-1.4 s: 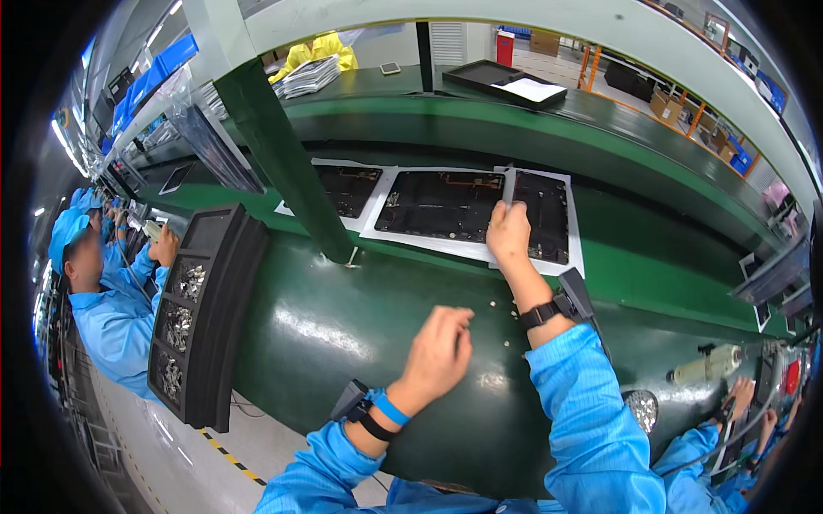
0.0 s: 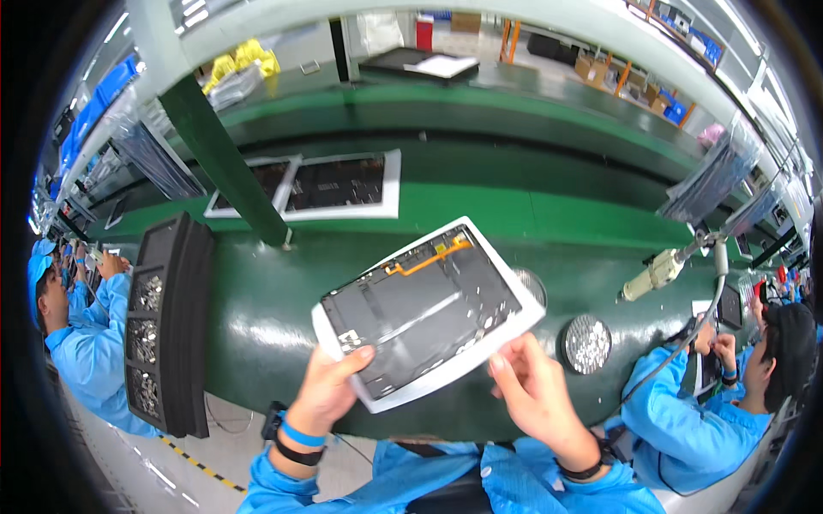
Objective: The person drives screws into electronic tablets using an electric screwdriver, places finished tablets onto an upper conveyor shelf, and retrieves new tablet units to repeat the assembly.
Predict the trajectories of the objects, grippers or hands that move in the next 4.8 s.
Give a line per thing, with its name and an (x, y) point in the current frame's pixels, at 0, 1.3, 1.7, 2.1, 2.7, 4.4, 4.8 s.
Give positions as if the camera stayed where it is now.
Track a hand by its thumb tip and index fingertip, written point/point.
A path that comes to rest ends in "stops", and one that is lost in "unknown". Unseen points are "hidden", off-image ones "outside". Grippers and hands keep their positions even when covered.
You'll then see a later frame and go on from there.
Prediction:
black tablet with orange cable on white sheet: (424, 312) (485, 380) (481, 382) (481, 382) (481, 382) (479, 366) (473, 359)
beige electric screwdriver: (656, 274) (643, 285) (630, 336) (619, 335) (615, 331) (612, 353) (586, 335)
left hand: (374, 351)/(373, 317) (483, 363)/(499, 343) (475, 369)/(494, 341) (474, 371)/(492, 343) (473, 371)/(492, 342) (456, 370)/(473, 347) (453, 369)/(470, 344)
right hand: (498, 359)/(503, 358) (624, 278)/(645, 272) (612, 331)/(643, 312) (610, 338)/(628, 304) (606, 330)/(623, 301) (632, 326)/(621, 314) (590, 316)/(589, 295)

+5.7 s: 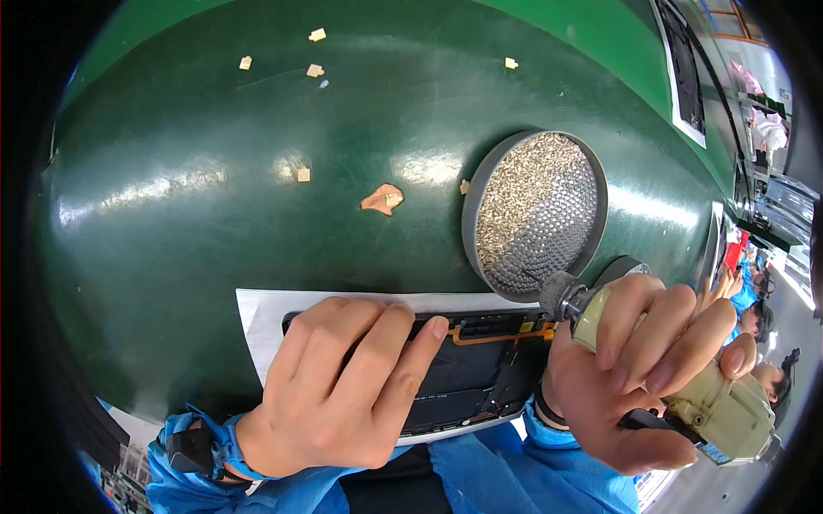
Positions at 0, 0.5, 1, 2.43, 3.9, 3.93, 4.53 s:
beige electric screwdriver: (669, 366) (666, 379) (612, 437) (682, 401) (610, 443) (611, 443) (601, 450)
left hand: (406, 361)/(419, 325) (404, 360)/(413, 323) (412, 377)/(440, 321) (419, 358)/(444, 319) (397, 360)/(415, 324) (401, 360)/(419, 323) (407, 373)/(419, 334)
right hand: (654, 504)/(738, 359) outside/(743, 381) outside/(695, 465) outside/(741, 425) outside/(671, 511) outside/(666, 503) outside

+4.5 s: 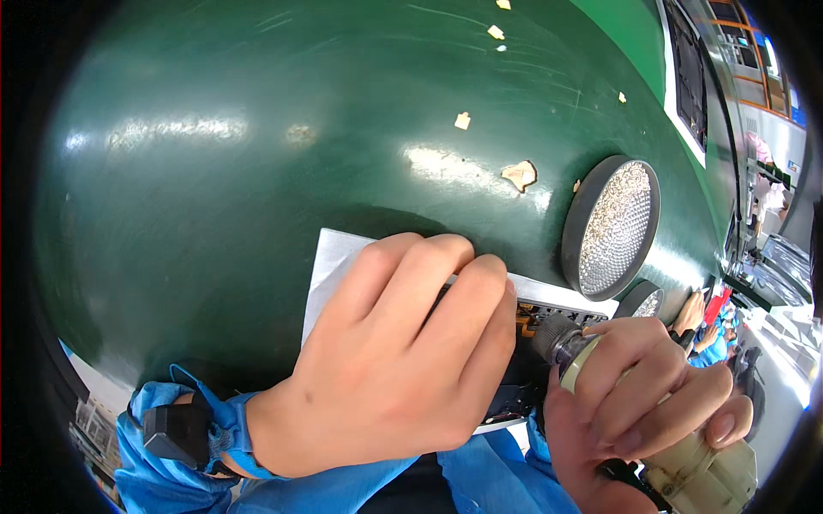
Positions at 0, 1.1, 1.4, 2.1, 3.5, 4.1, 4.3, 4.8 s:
black tablet with orange cable on white sheet: (512, 366) (496, 379) (422, 245) outside hidden hidden hidden hidden
black tablet with orange cable on white sheet: (689, 77) (689, 77) (689, 77) (689, 77) outside (306, 58) (272, 335) (444, 340)
beige electric screwdriver: (649, 418) (711, 328) (711, 328) (673, 320) hidden hidden hidden hidden
left hand: (472, 339)/(506, 287) (328, 360)/(322, 306) unknown
right hand: outside/(748, 422) (591, 447)/(606, 448) (598, 472)/(627, 478) (569, 314)/(644, 305) (632, 23)/(632, 30) (439, 219)/(451, 205) outside/(376, 493) (537, 399)/(554, 392)

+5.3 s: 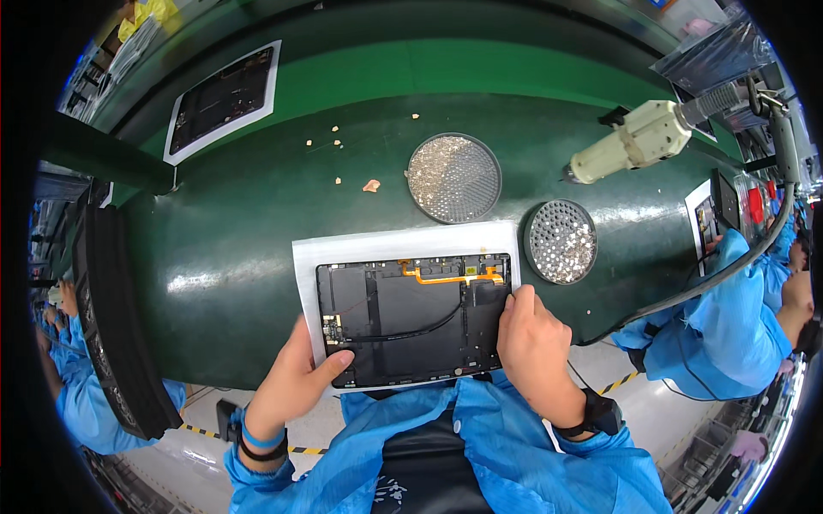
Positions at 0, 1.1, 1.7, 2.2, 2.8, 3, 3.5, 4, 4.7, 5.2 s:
beige electric screwdriver: (630, 141) (654, 245) (636, 284) (622, 278) (633, 243) (622, 237) (606, 223) (607, 231) (567, 246) (558, 243)
left hand: (350, 356)/(343, 320) (438, 272)/(433, 259) (424, 281)/(437, 240) (412, 281)/(434, 236) (414, 285)/(434, 241) (414, 284)/(432, 239) (415, 284)/(435, 238) (420, 280)/(435, 237) (435, 283)/(431, 248) (429, 283)/(424, 252)
right hand: (508, 303)/(521, 313) (601, 211)/(663, 211) (626, 327)/(657, 249) (628, 326)/(648, 232) (616, 233)/(664, 197) (596, 225)/(645, 184) (595, 235)/(601, 169) (593, 267)/(604, 183) (539, 299)/(551, 185) (495, 286)/(533, 190)

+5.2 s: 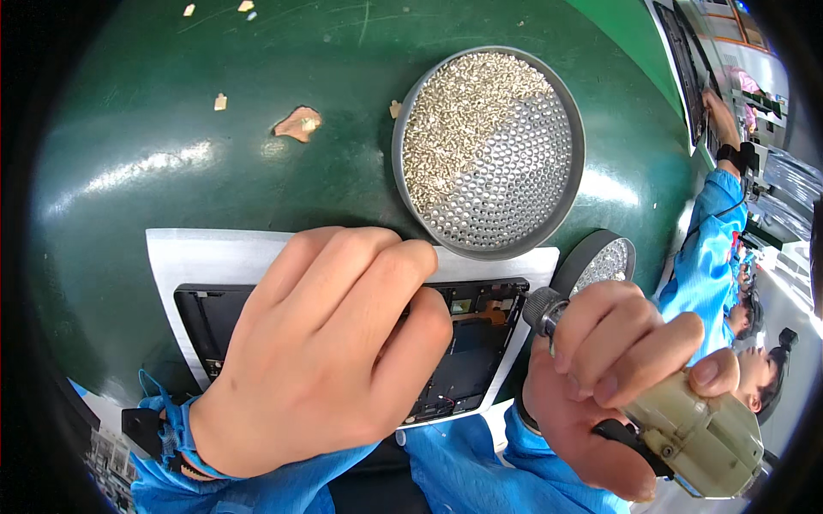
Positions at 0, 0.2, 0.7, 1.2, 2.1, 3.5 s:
beige electric screwdriver: (656, 398) (691, 402) (686, 451) (678, 425) (708, 399) (608, 476)
left hand: (409, 339)/(417, 302) (421, 340)/(434, 302) (310, 338)/(327, 305) (315, 331)/(336, 301) (330, 340)/(337, 301) (327, 353)/(347, 302)
right hand: outside/(705, 366) outside/(741, 374) outside/(736, 432) outside/(735, 406) unknown

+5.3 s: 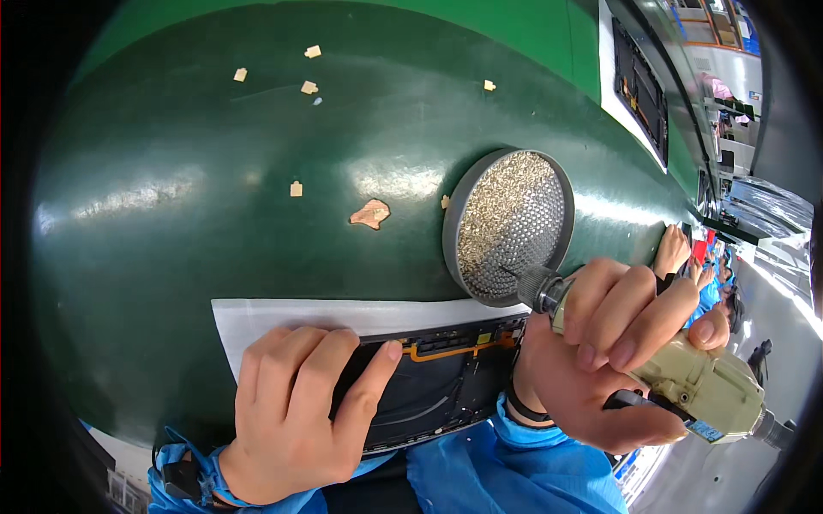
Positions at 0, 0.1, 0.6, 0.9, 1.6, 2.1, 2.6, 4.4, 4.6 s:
beige electric screwdriver: (656, 353) (654, 355) (652, 355) (646, 426) (564, 439) (540, 445) (646, 438) (647, 345) (647, 345)
right hand: (665, 474)/(715, 327) (666, 471)/(714, 329) (662, 466)/(710, 320) outside/(714, 442) outside/(627, 497) outside/(560, 512) outside/(692, 424) outside (617, 36)/(621, 42)

